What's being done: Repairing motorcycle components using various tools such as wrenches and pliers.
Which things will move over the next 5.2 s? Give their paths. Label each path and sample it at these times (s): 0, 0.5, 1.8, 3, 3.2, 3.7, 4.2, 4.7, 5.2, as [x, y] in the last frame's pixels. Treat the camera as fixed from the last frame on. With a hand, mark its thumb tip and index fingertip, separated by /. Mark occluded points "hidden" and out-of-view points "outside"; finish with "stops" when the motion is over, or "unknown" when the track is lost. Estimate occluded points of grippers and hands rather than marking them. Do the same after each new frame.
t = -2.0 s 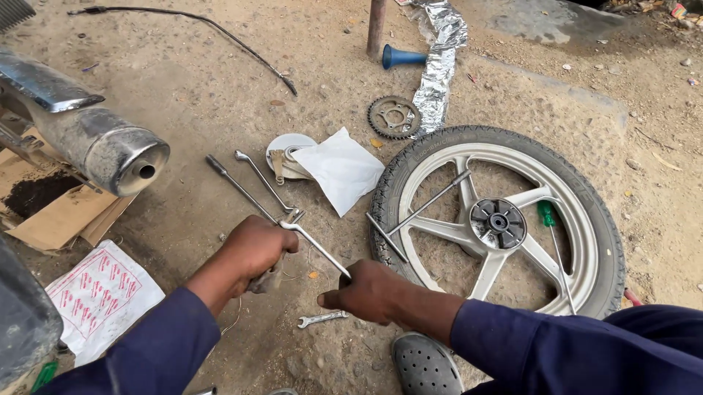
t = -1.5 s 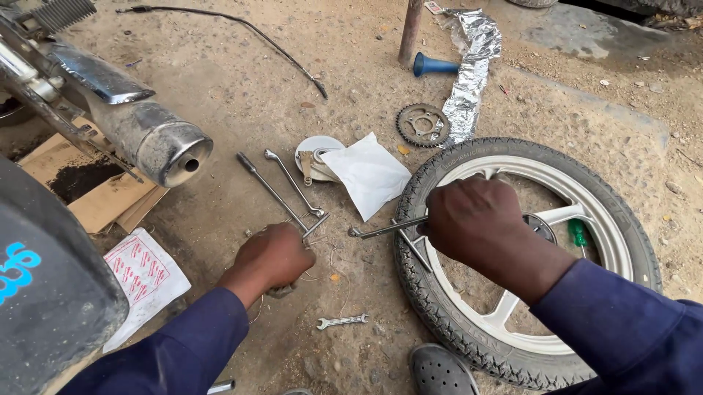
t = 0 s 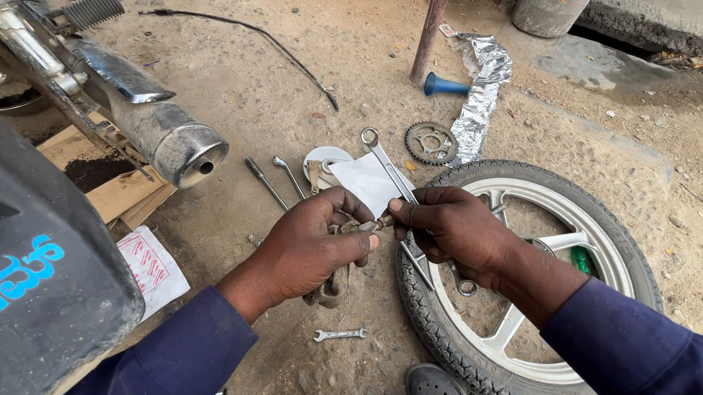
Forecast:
long silver ring spanner: [415, 206] [422, 193] [445, 172] [448, 195] [448, 195] [415, 221] [389, 251] [389, 221] [440, 184]
grimy threaded chain adjuster with nut and rag: [349, 236] [354, 236] [362, 237] [350, 267] [354, 275] [360, 294] [322, 210] [403, 318] [357, 248]
left hand: [373, 242]/[368, 226] [379, 224]/[380, 226] [383, 221]/[398, 236] [400, 290]/[388, 271] [404, 299]/[390, 284] [392, 313]/[378, 311] [343, 219]/[326, 227] [404, 320]/[382, 325] [384, 233]/[378, 247]
right hand: [390, 205]/[402, 231] [392, 191]/[405, 231] [409, 167]/[418, 217] [424, 172]/[441, 204] [421, 171]/[436, 194] [395, 197]/[423, 215] [374, 257]/[388, 242] [373, 226]/[390, 230] [456, 164]/[446, 166]

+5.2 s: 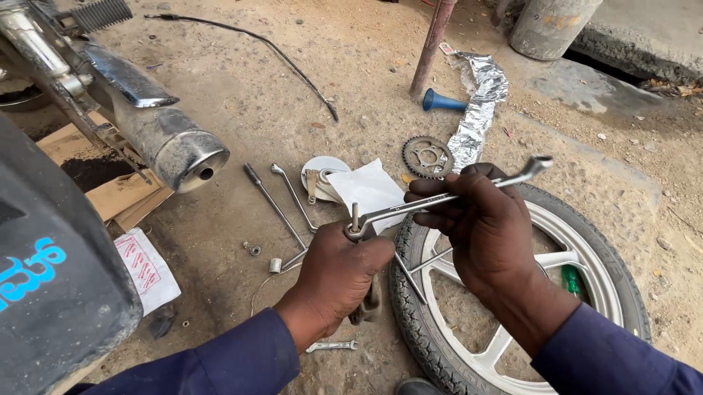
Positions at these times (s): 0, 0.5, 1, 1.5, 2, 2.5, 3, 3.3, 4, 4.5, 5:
long silver ring spanner: [444, 199] [393, 225] [433, 252] [425, 202] [434, 195] [514, 163] [462, 214] [475, 199] [479, 228] [476, 225] [467, 228]
grimy threaded chain adjuster with nut and rag: [360, 258] [390, 329] [359, 273] [349, 268] [358, 264] [371, 268] [377, 278] [379, 268] [389, 258] [395, 255] [400, 258]
left hand: [387, 244]/[380, 258] [396, 333]/[379, 330] [381, 266]/[373, 260] [374, 258]/[368, 271] [390, 256]/[382, 269] [401, 250]/[399, 262] [424, 279]/[412, 276] [409, 265]/[413, 266] [407, 265]/[413, 283] [406, 267]/[410, 265] [406, 270]/[406, 273]
right hand: [460, 180]/[450, 181] [356, 198]/[379, 232] [407, 247]/[398, 260] [440, 172]/[421, 196] [465, 149]/[438, 182] [658, 75]/[600, 153] [422, 218]/[403, 204] [428, 216]/[420, 210] [421, 257]/[407, 234] [422, 216]/[434, 243] [423, 223]/[433, 255]

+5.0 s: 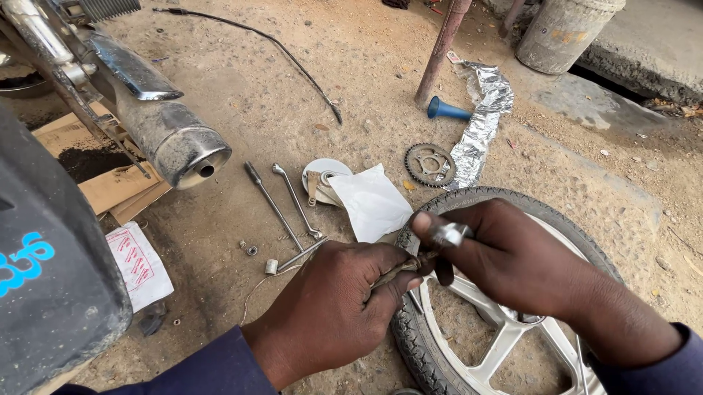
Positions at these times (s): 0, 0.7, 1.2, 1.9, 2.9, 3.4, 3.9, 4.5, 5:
long silver ring spanner: [470, 240] [494, 250] [478, 278] [526, 238] [531, 242] [536, 255] [513, 253] [465, 270] [432, 279]
grimy threaded chain adjuster with nut and rag: [402, 268] [392, 260] [404, 269] [400, 255] [408, 261] [407, 266] [400, 262] [398, 263] [389, 280]
left hand: [408, 280]/[408, 283] [406, 275]/[409, 276] [403, 290]/[393, 285] [410, 275]/[407, 274] [422, 283]/[427, 285] [423, 285]/[412, 294] [419, 282]/[399, 274] [390, 282]/[377, 269] [373, 294]/[363, 281]
right hand: [426, 233]/[434, 265] [429, 268]/[418, 245] [425, 278]/[420, 268] [464, 203]/[449, 249] [457, 202]/[471, 262] [453, 207]/[484, 279] [441, 215]/[475, 286] [413, 233]/[413, 288] [405, 268]/[409, 294]

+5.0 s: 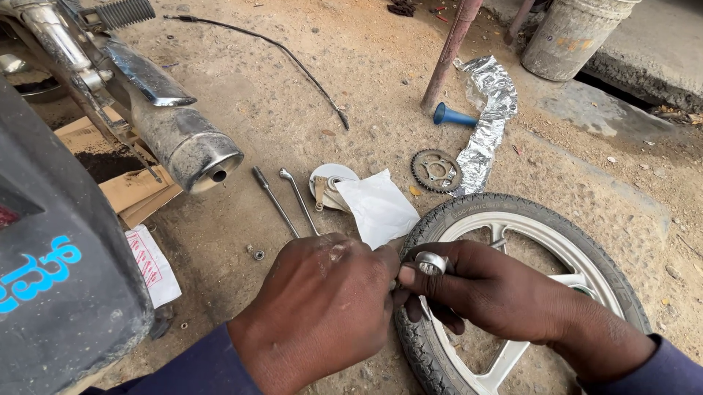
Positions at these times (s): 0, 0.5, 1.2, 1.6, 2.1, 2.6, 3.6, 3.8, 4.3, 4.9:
long silver ring spanner: [437, 283] [424, 309] [417, 292] [416, 292] [415, 294] [413, 290] [410, 294] stops
grimy threaded chain adjuster with nut and rag: [394, 284] [385, 308] hidden hidden hidden hidden hidden hidden [368, 296] [366, 294]
left hand: [379, 298]/[369, 284] [363, 308]/[358, 308] [355, 294]/[354, 299] [360, 293]/[356, 303] [357, 294]/[351, 304] [361, 305]/[353, 312] [355, 306]/[343, 307] [356, 304]/[344, 309] [360, 311]/[345, 311] [351, 304]/[340, 308]
right hand: [410, 272]/[415, 298] [403, 324]/[401, 308] [398, 308]/[389, 287] [395, 307]/[386, 285] [397, 310]/[388, 287] [394, 307]/[392, 279] [397, 309]/[379, 286] [395, 312]/[377, 288] [384, 314]/[385, 278] [385, 312]/[375, 288]

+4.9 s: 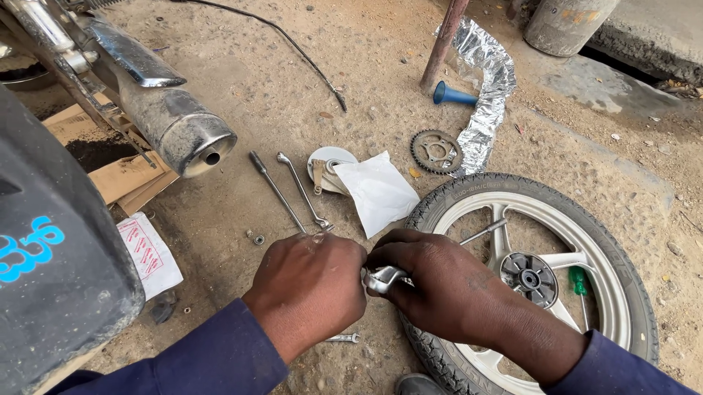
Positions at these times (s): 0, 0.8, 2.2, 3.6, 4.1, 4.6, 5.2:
long silver ring spanner: [406, 275] [407, 274] [413, 262] [421, 311] [440, 248] [479, 307] [444, 314]
grimy threaded chain adjuster with nut and rag: [364, 273] [360, 270] hidden hidden [353, 266] [354, 263] [370, 256]
left hand: [349, 284]/[338, 288] [347, 291]/[336, 286] [375, 265]/[352, 260] [362, 278]/[350, 268] [356, 295]/[334, 289] [375, 289]/[343, 276] [353, 278]/[341, 268]
right hand: [384, 291]/[373, 268] [383, 288]/[367, 264] [375, 262]/[381, 283] [379, 271]/[376, 311] [395, 264]/[398, 246] [406, 237]/[401, 243] [388, 253]/[398, 290]

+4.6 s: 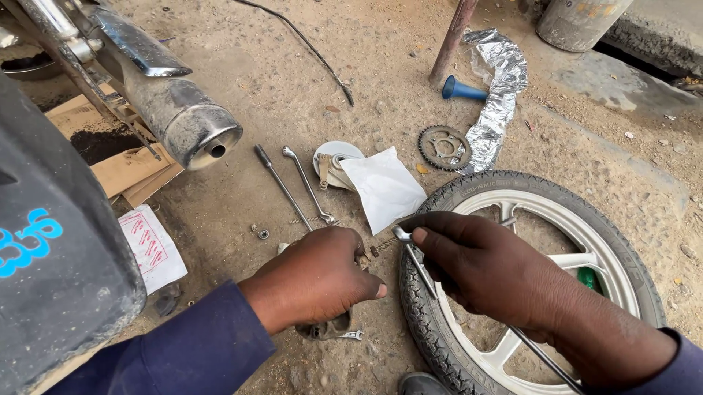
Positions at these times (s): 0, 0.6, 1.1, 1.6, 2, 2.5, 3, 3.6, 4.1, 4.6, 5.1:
long silver ring spanner: [489, 309] [452, 315] [451, 325] [448, 320] [450, 315] [471, 305] [497, 189] [469, 221] [458, 222] [451, 244] [435, 232]
grimy threaded chain adjuster with nut and rag: [360, 261] [377, 255] [382, 259] [378, 253] [374, 248] [363, 237] [399, 285] [429, 315] [426, 322] [363, 248] [352, 242]
left hand: [382, 289]/[349, 274] [359, 277]/[347, 266] [366, 274]/[352, 270] [358, 274]/[345, 266] [360, 272]/[344, 272] [342, 261]/[332, 261] [370, 303]/[362, 301] [411, 322]/[405, 308] [411, 327]/[401, 320] [353, 261]/[341, 272] [340, 257]/[330, 259]
right hand: [415, 236]/[409, 242] [396, 252]/[405, 289] [392, 258]/[401, 292] [394, 250]/[393, 287] [410, 248]/[416, 298] [426, 241]/[415, 258] [519, 129]/[487, 115] [484, 152]/[454, 149] [464, 157]/[440, 157] [490, 195]/[433, 262] [443, 212]/[428, 225]

